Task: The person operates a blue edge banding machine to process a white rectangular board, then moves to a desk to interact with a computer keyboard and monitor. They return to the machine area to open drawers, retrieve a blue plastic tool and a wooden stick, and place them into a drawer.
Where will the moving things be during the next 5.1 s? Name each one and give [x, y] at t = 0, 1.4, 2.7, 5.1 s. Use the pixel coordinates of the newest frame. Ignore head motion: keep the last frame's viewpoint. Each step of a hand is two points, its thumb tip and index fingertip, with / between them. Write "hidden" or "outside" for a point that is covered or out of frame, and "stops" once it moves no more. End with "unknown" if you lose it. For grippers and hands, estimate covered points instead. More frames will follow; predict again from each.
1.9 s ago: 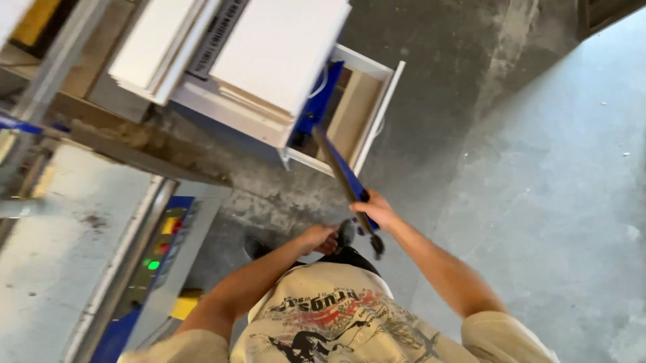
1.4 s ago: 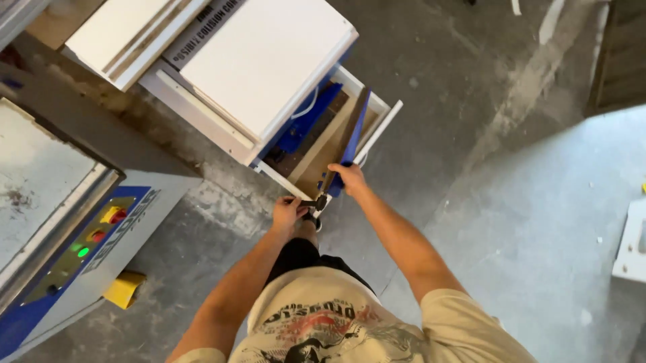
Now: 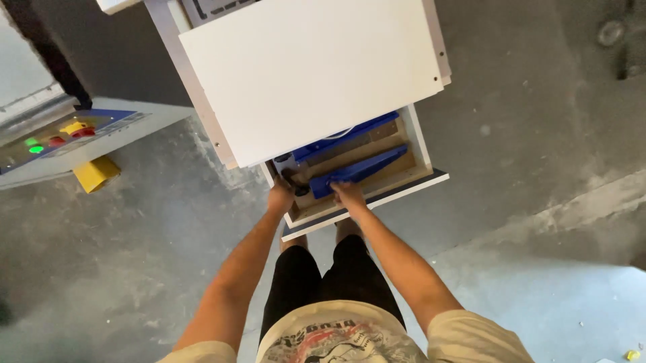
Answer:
white drawer with drill bit rack: hidden [346, 126] [351, 152] [355, 182]
left hand: [291, 186]/[280, 182] [289, 216]/[280, 208] [277, 211]/[262, 206] [286, 218]/[280, 219]
right hand: [328, 188]/[338, 196] [335, 157]/[344, 130] [372, 215]/[363, 185] outside

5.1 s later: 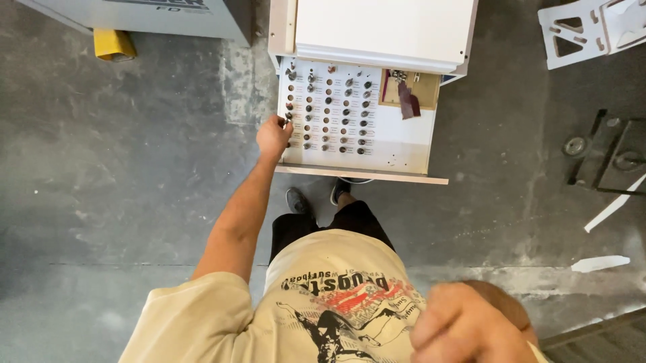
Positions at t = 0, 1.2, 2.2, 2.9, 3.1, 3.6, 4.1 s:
white drawer with drill bit rack: [358, 121] [367, 93] [365, 73] hidden hidden hidden hidden
metal drill bit: [288, 119] [295, 143] [273, 112] outside outside outside outside
left hand: [289, 124]/[282, 124] [295, 140]/[303, 126] [269, 115]/[275, 112] outside/[11, 64] outside outside outside
right hand: outside [353, 144]/[362, 123] [334, 103]/[339, 90] outside outside outside outside

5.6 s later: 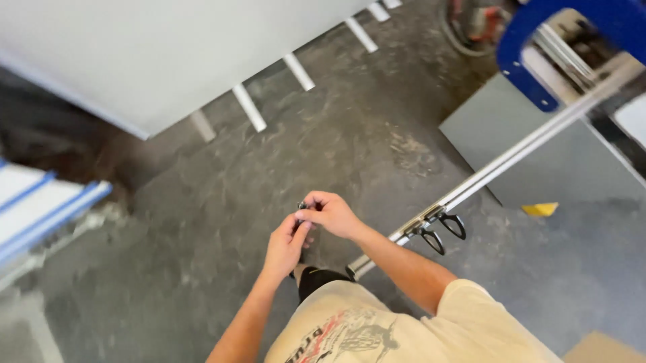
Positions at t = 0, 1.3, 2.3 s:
metal drill bit: [302, 212] outside outside
left hand: [306, 223]/[309, 217] outside outside
right hand: [300, 216]/[304, 212] outside outside

